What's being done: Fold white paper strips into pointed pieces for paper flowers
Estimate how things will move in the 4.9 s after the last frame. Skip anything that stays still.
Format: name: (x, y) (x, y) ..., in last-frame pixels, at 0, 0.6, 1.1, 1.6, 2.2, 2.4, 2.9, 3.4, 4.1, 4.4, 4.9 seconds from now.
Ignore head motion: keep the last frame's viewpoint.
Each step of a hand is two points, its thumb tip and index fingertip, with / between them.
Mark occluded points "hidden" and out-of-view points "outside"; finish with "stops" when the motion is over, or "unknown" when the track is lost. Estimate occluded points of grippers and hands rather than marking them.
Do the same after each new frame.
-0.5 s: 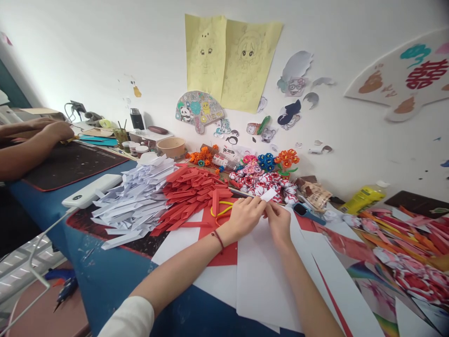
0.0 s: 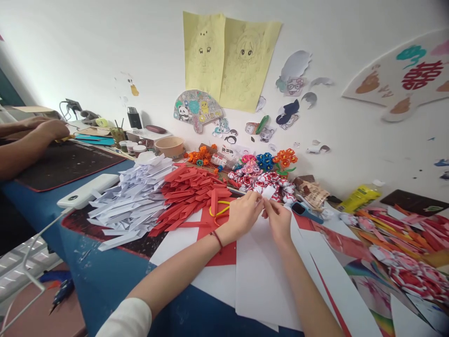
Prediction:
folded white paper strip: (267, 197) (270, 204) (268, 203) (267, 199) (266, 198) (261, 197) (259, 200) (260, 201) (260, 201) (260, 201) (257, 209)
left hand: (261, 201)/(260, 201) (263, 202)/(265, 201) (263, 213)/(264, 199) (263, 208)/(264, 195) (266, 202)/(262, 200) (265, 201)/(260, 201) (262, 197)/(257, 202) (263, 197)/(257, 203) (264, 197)/(258, 203) (264, 197)/(258, 204) (260, 192)/(256, 199)
right hand: (265, 199)/(262, 205) (266, 199)/(264, 199) (261, 201)/(263, 209) (265, 200)/(263, 200) (265, 202)/(265, 205) (260, 204)/(263, 212) stops

